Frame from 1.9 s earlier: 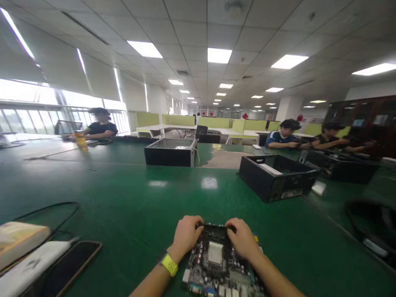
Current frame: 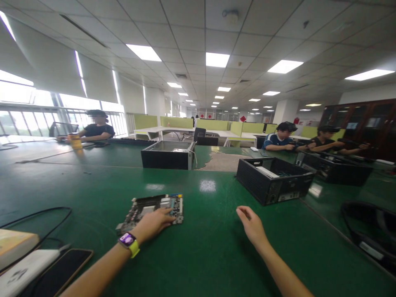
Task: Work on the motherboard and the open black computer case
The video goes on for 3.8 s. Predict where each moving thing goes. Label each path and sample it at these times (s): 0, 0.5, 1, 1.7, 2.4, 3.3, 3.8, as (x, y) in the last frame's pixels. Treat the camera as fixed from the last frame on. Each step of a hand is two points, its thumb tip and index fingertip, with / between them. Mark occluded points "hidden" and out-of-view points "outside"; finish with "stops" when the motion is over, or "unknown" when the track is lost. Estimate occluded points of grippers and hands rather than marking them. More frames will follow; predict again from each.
motherboard: (153, 212) (94, 213) (93, 213) (92, 213) stops
open black computer case with teal fan: (275, 178) (275, 178) (274, 178) (274, 178) (272, 198) (216, 253) (220, 249)
left hand: (169, 224)/(176, 221) (109, 218)/(118, 215) unknown
right hand: (238, 209)/(237, 210) (244, 206)/(246, 201) (266, 182)/(273, 176) (266, 182)/(269, 179) (251, 201)/(251, 205) (216, 218)/(223, 214) (230, 236)/(225, 229)

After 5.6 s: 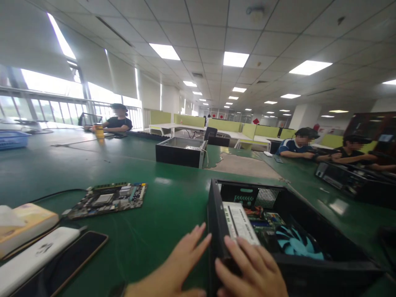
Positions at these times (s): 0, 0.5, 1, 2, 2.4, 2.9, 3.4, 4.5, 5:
motherboard: (110, 199) (112, 197) (148, 201) (225, 271) (226, 272) (226, 271) (229, 271) (138, 201) (126, 200)
open black computer case with teal fan: (275, 238) (291, 190) stops
left hand: (198, 287)/(208, 234) (131, 207)/(129, 205) (171, 211)/(168, 208) (205, 233)/(207, 233) (204, 232)/(208, 233) (204, 231)/(208, 231) (234, 259)/(233, 252) (149, 212)/(154, 203) unknown
right hand: (224, 277)/(216, 263) (282, 205)/(277, 192) (264, 210)/(269, 195) (237, 237)/(232, 234) (236, 237)/(232, 237) (235, 238)/(231, 236) (232, 236)/(230, 233) (283, 182)/(295, 181) (288, 181)/(292, 182)

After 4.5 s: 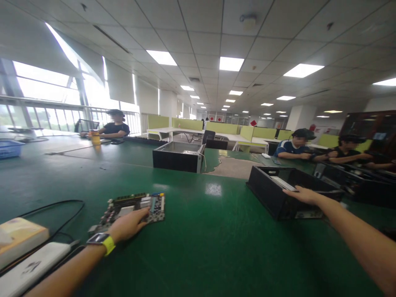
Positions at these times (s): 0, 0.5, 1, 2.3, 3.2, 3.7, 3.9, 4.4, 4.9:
motherboard: (133, 211) (120, 211) (104, 210) stops
open black computer case with teal fan: (292, 191) (291, 193) (310, 238) (232, 254) stops

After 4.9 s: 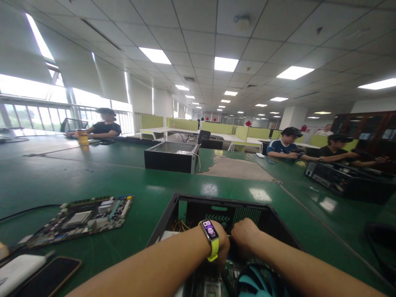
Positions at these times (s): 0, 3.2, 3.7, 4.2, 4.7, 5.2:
motherboard: (85, 218) hidden (190, 246) (204, 261) stops
open black computer case with teal fan: (224, 261) (289, 189) (288, 192) stops
right hand: (243, 257)/(238, 242) (268, 205)/(268, 190) (219, 237)/(224, 220) (215, 256)/(218, 239) (221, 249)/(216, 247) (222, 249)/(215, 249)

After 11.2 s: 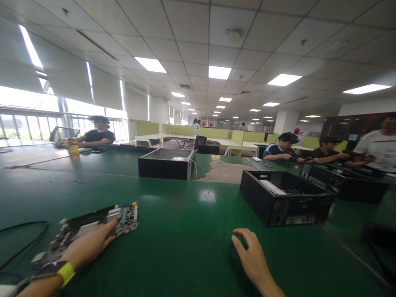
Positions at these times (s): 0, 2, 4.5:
open black computer case with teal fan: (285, 196) (242, 261) (228, 264)
right hand: (236, 236)/(233, 233) (230, 289)/(224, 273) (243, 255)/(236, 243)

